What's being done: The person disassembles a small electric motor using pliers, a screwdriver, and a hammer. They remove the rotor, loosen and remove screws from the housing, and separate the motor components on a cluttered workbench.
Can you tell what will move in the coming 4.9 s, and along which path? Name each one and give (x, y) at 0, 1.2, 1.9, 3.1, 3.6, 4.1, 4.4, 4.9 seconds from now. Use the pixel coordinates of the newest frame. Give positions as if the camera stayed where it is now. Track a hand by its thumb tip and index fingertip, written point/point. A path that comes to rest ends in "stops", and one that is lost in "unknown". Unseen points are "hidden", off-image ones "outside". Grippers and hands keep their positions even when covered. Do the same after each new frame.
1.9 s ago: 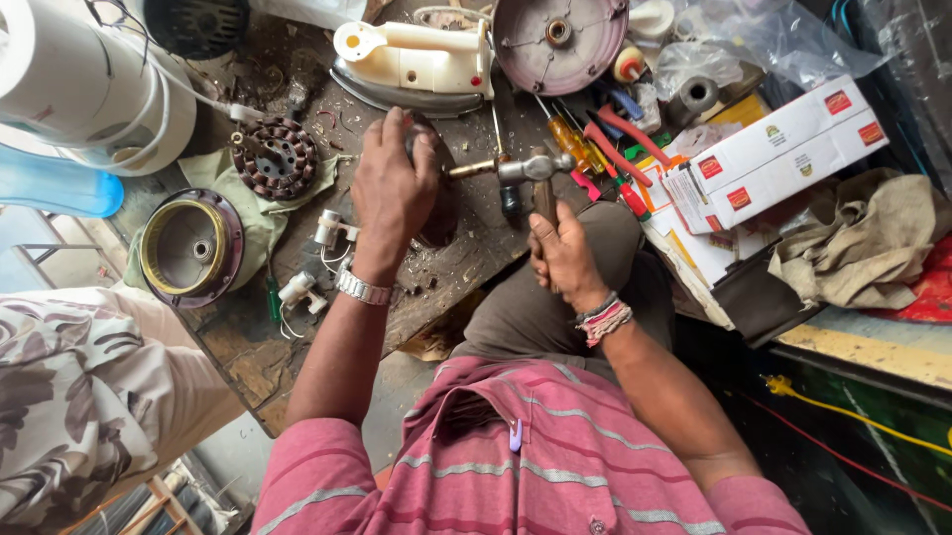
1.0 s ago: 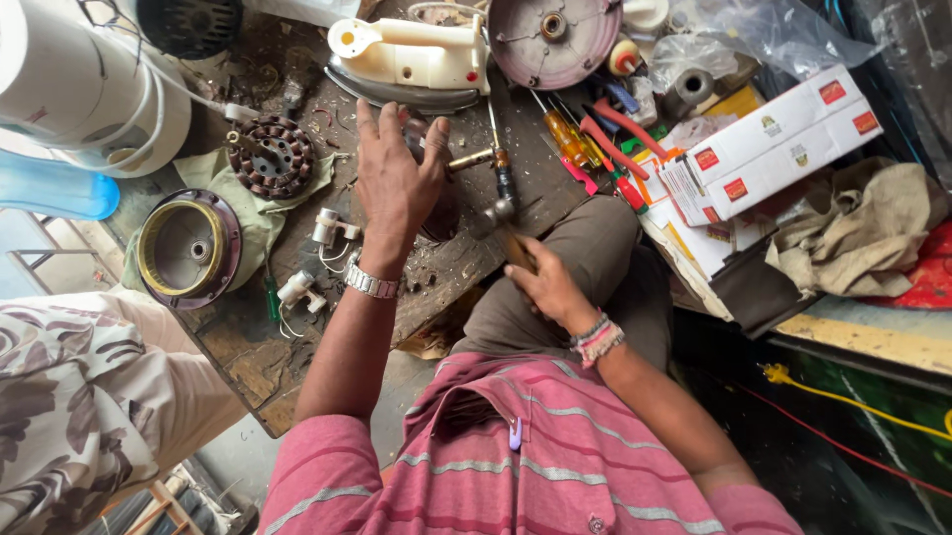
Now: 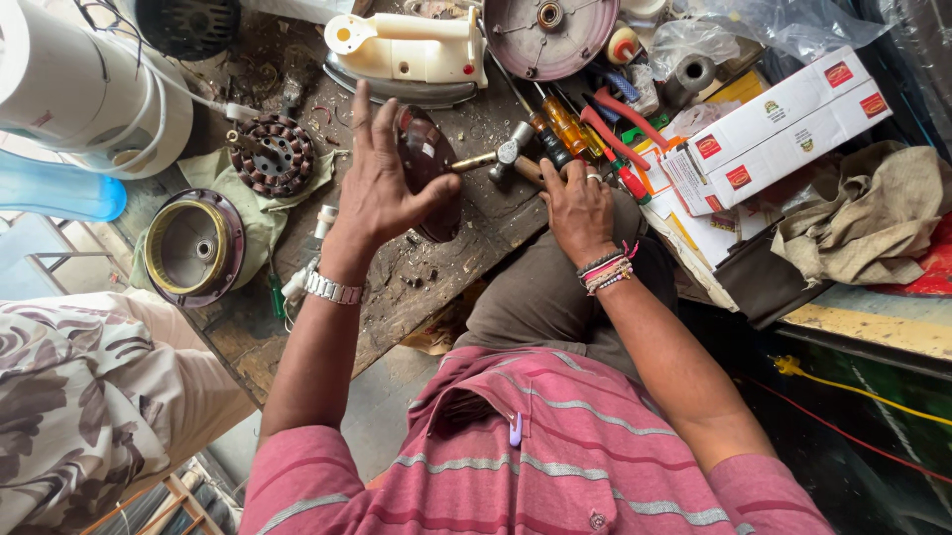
ball-peen hammer with wooden handle: (533, 172) (610, 155) (664, 147) (566, 153) (530, 167) (544, 151) stops
maroon motor top cover with rotor ring: (431, 169) (454, 184) (451, 184) (452, 182) (447, 180) (440, 197) (450, 192) (453, 180)
left hand: (450, 192)/(392, 86) (464, 248)/(422, 109) (455, 249)/(417, 114) (465, 252)/(415, 100) (463, 249)/(390, 107) (451, 267)/(355, 163) (410, 207)/(340, 170) (376, 186)/(354, 154)
right hand: (544, 195)/(545, 159) (605, 178)/(601, 151) (643, 168)/(629, 165) (583, 173)/(575, 171) (543, 189)/(527, 155) (497, 219)/(497, 212) (503, 214)/(513, 196) (504, 212)/(512, 196)

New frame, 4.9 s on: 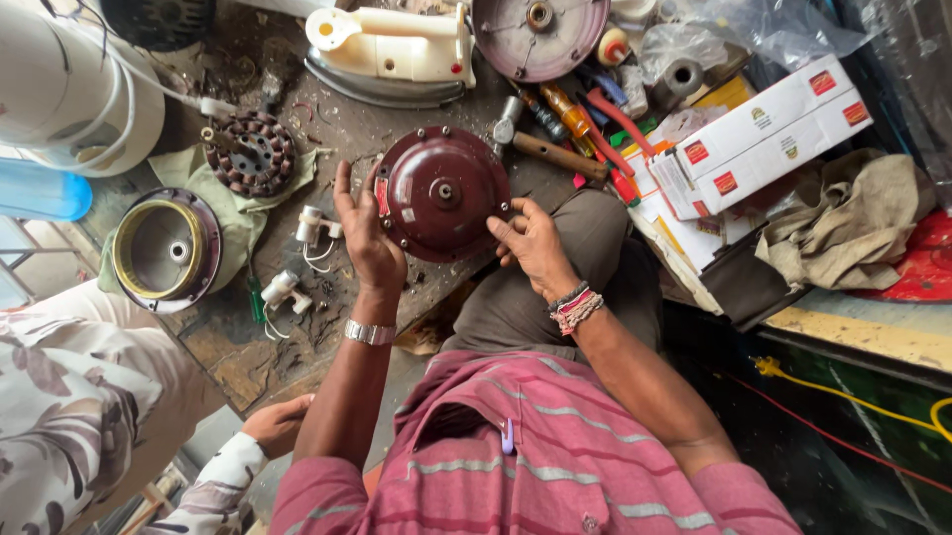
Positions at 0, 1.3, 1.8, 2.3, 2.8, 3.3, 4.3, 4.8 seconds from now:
maroon motor top cover with rotor ring: (443, 193) (444, 208) (445, 207) (448, 211) (440, 203) (466, 146) (512, 164) hidden
left hand: (365, 200)/(343, 165) (438, 200)/(379, 155) (439, 201)/(380, 156) (443, 202)/(380, 152) (437, 203)/(371, 140) (359, 124)/(360, 84) (463, 174)/(452, 127) outside
right hand: (494, 225)/(502, 208) (467, 230)/(462, 208) (451, 230)/(444, 206) (510, 217)/(513, 197) (504, 213)/(501, 201) (523, 225)/(509, 213) (565, 204)/(585, 158) (526, 236)/(551, 204)

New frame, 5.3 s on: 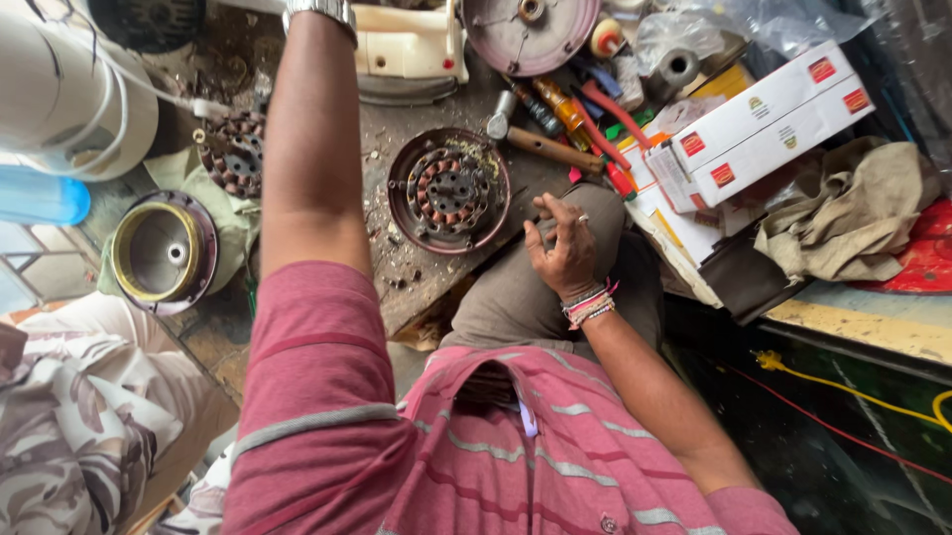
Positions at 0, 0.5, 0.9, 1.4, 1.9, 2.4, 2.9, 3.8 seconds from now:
maroon motor housing with stator and shaft: (449, 190) (449, 190) (449, 190) (437, 204) (371, 187) (355, 162) (355, 173) (320, 150)
right hand: (529, 222)/(547, 194) (533, 226)/(538, 211) (531, 232)/(532, 222) (474, 277)/(475, 250) (427, 212)/(416, 208) (399, 181)/(393, 176) (383, 183)/(380, 181) (372, 187)/(369, 172)

